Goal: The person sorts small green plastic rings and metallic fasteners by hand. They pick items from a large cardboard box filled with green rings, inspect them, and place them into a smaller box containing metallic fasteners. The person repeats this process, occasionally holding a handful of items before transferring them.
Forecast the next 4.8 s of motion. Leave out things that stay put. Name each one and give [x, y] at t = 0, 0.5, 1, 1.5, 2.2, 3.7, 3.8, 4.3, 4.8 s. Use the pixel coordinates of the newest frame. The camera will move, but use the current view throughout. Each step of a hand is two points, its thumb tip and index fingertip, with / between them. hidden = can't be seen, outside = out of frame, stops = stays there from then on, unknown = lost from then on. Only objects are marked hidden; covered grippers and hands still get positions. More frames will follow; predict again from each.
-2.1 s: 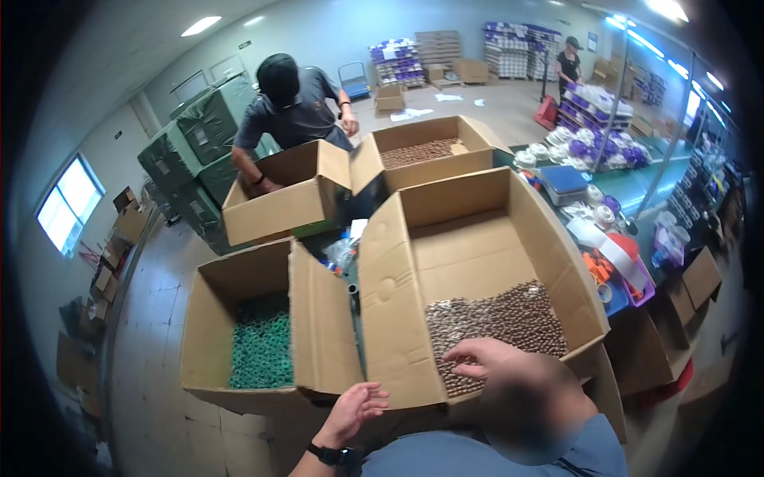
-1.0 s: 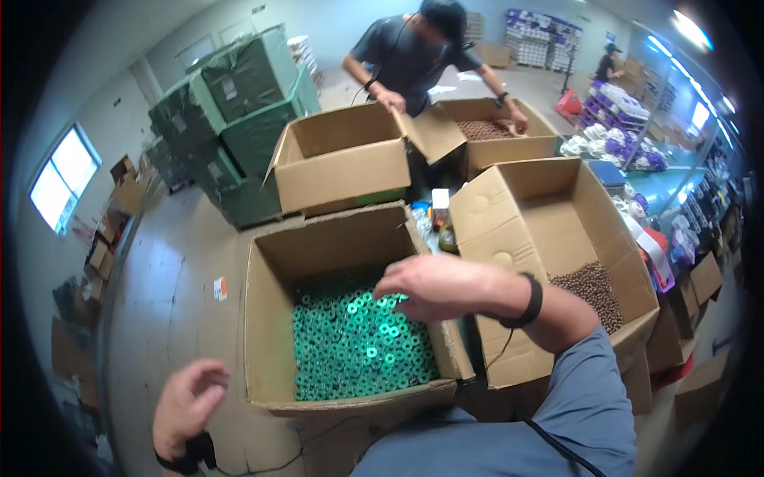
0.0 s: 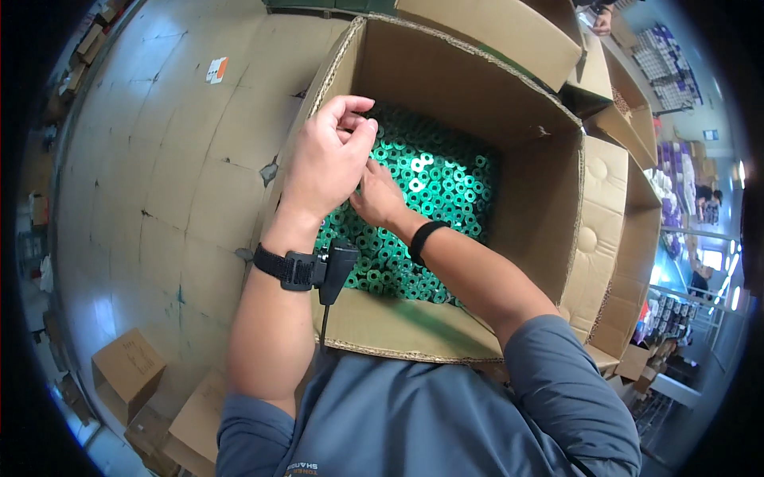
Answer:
handful of green-capped metal parts: hidden hidden hidden hidden hidden [419, 167] [420, 169] [375, 166] [335, 164]
left hand: [368, 123]/[367, 108] [369, 124]/[368, 108] [369, 122]/[368, 106] [371, 123]/[370, 107] [367, 132]/[368, 115] [372, 162]/[391, 163] [369, 151]/[398, 160] [322, 109]/[347, 121] [328, 104]/[355, 117]
right hand: [353, 192]/[354, 163] [342, 183]/[342, 158] [343, 175]/[344, 153] [338, 177]/[339, 157] [354, 176]/[351, 166] [425, 187]/[428, 167] [424, 190]/[428, 170] [445, 200]/[435, 174] [378, 204]/[371, 193]

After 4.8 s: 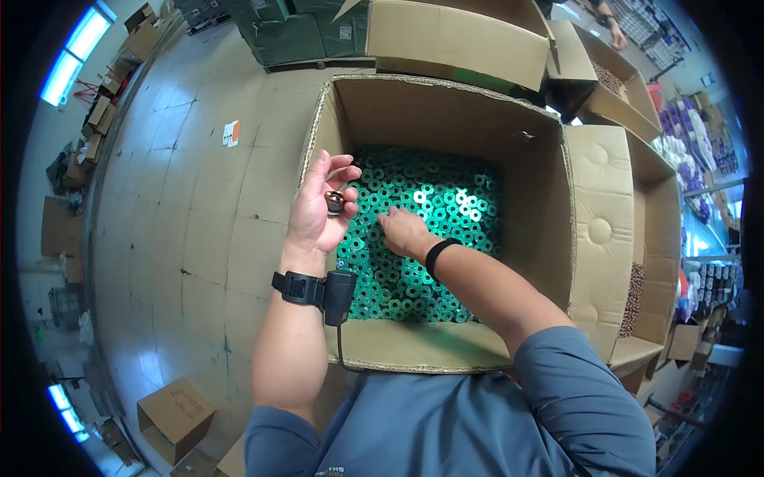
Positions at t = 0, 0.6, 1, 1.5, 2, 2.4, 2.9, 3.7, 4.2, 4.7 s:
handful of green-capped metal parts: [335, 202] [351, 206] [340, 189] [340, 191] [352, 185] [342, 181] [339, 186] [339, 179] [336, 180] [350, 178]
left hand: [320, 152]/[346, 159] [335, 151]/[368, 157] [317, 150]/[347, 159] [316, 150]/[347, 161] [314, 148]/[351, 153] [316, 151]/[342, 154] [315, 154]/[346, 149] [313, 154]/[342, 145] [309, 156]/[336, 149] [327, 158]/[355, 154]
right hand: [393, 232]/[387, 224] [375, 162]/[377, 152] [362, 243]/[360, 219] [352, 232]/[351, 219] [362, 136]/[369, 115] [377, 233]/[360, 217] [375, 210]/[379, 199] [371, 240]/[363, 218] [356, 248]/[354, 245] [379, 172]/[384, 147]

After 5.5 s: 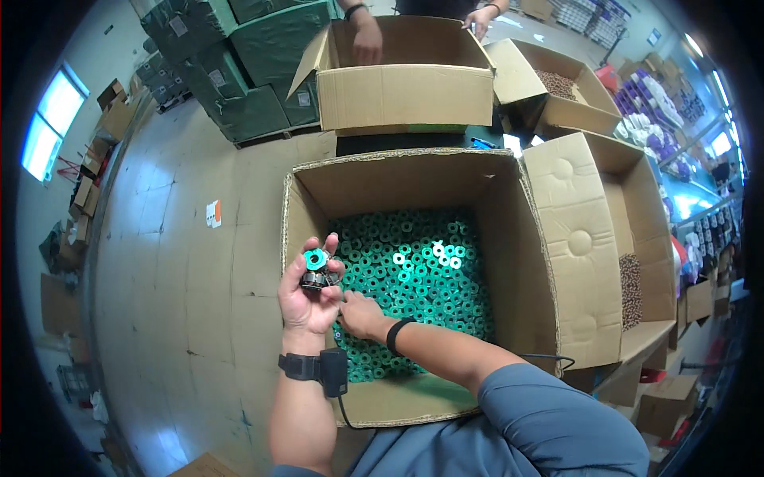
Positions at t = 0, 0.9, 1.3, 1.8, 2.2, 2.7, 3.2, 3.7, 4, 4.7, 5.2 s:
handful of green-capped metal parts: [318, 270] [336, 276] [317, 267] [322, 265] [342, 271] [396, 309] [549, 402] [586, 387] [607, 384] [646, 323] [636, 327]
green-capped metal part: hidden hidden hidden hidden [458, 303] [617, 409] [634, 377] [646, 263] [593, 257] hidden hidden
left hand: [296, 258]/[310, 240] [300, 245]/[338, 242] [283, 251]/[317, 239] [291, 249]/[320, 238] [315, 250]/[345, 242] [374, 282]/[414, 276] [545, 411]/[574, 373] [579, 391]/[589, 368] [602, 389]/[607, 369] [644, 305]/[644, 304] [636, 318]/[633, 309]
right hand: [342, 321]/[340, 307] [330, 246]/[331, 228] [354, 331]/[352, 317] [349, 326]/[346, 316] [448, 319]/[449, 294] [619, 410]/[617, 399] [636, 381]/[631, 372] [648, 269]/[644, 258] [597, 257]/[593, 254] [661, 312]/[659, 298] [643, 210]/[635, 200]

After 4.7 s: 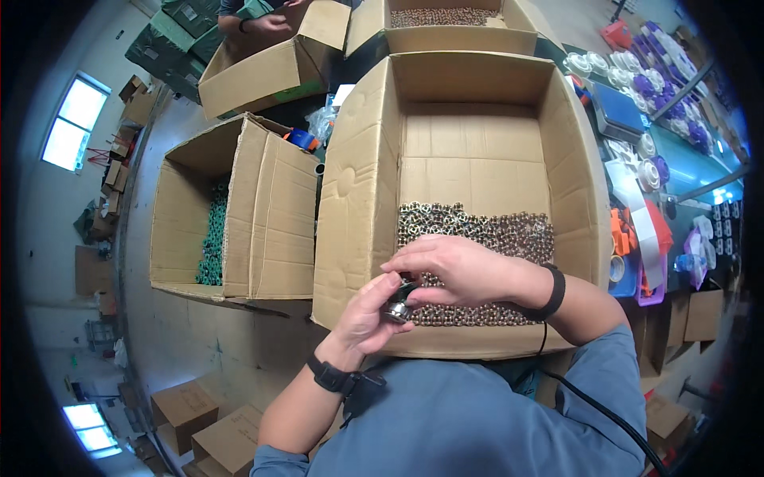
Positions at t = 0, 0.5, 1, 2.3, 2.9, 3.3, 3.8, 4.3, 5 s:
handful of green-capped metal parts: [398, 305] [362, 300] [341, 300] [384, 284] [392, 281] [392, 276] [392, 283] [388, 284] [393, 288]
green-capped metal part: hidden [471, 119] [470, 201] hidden hidden hidden hidden hidden hidden
left hand: [383, 272]/[410, 274] [358, 286]/[369, 273] [334, 298]/[345, 277] [379, 281]/[390, 270] [388, 280]/[401, 256] [382, 266]/[398, 250] [386, 270]/[404, 255] [374, 267]/[392, 244] [392, 271]/[407, 255]
right hand: [414, 297]/[392, 267] [471, 129]/[461, 118] [472, 207]/[469, 198] [478, 203]/[480, 193] [433, 236]/[428, 218] [405, 272]/[394, 253] [496, 206]/[492, 200] [408, 283]/[392, 261] [503, 202]/[501, 195]

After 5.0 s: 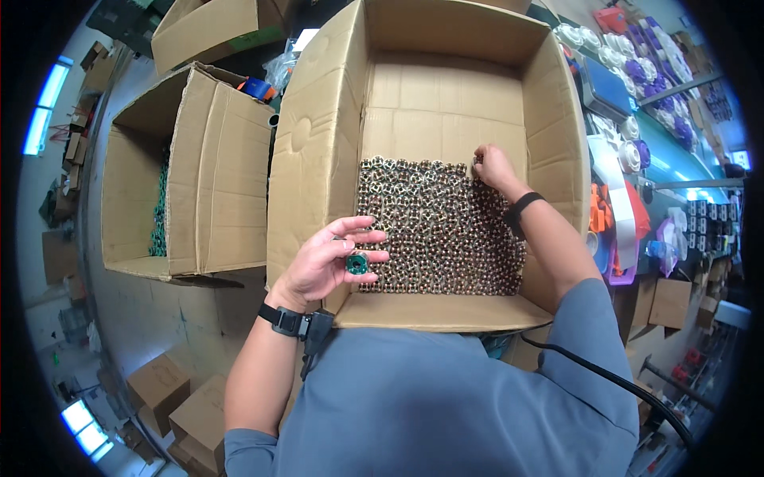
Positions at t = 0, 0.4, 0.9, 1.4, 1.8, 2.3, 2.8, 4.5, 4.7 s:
handful of green-capped metal parts: [355, 259] [366, 254] [374, 248] [362, 245] [367, 237] [388, 232] [494, 160] hidden hidden
left hand: [353, 240]/[370, 221] [360, 229]/[373, 214] [369, 228]/[379, 210] [363, 233]/[371, 229] [359, 218]/[378, 218] [360, 213]/[377, 209] [248, 261]/[277, 237] [91, 243]/[94, 224] [108, 229]/[114, 213]
right hand: [477, 162]/[475, 155] [415, 209]/[409, 189] [393, 262]/[379, 237] [480, 165]/[482, 156] [479, 168]/[477, 157] [397, 242]/[390, 224] [497, 166]/[496, 156] [110, 243]/[106, 229] [115, 200]/[118, 190]

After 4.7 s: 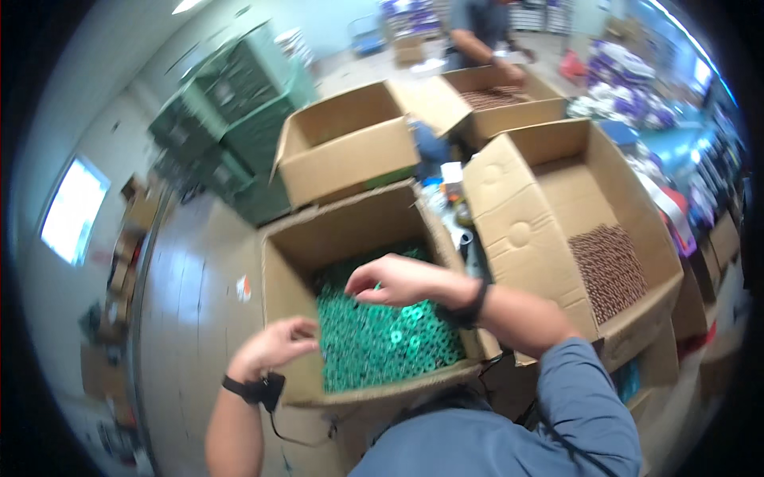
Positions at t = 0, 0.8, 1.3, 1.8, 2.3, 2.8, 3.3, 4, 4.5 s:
handful of green-capped metal parts: hidden hidden hidden hidden [287, 283] [298, 301] [294, 306] stops
left hand: [320, 340]/[319, 324] [331, 344]/[329, 333] [333, 341]/[331, 337] [333, 340]/[331, 339] [279, 280]/[286, 273] [293, 288]/[299, 285] [291, 298]/[296, 288] [287, 286]/[303, 285] [278, 290]/[290, 289]
right hand: [370, 296]/[360, 287] [390, 269]/[386, 267] [393, 270]/[388, 268] [395, 271]/[389, 270] [390, 303]/[386, 297] [354, 353]/[346, 343] [351, 355]/[343, 345] [294, 277]/[295, 268] [332, 358]/[332, 341]

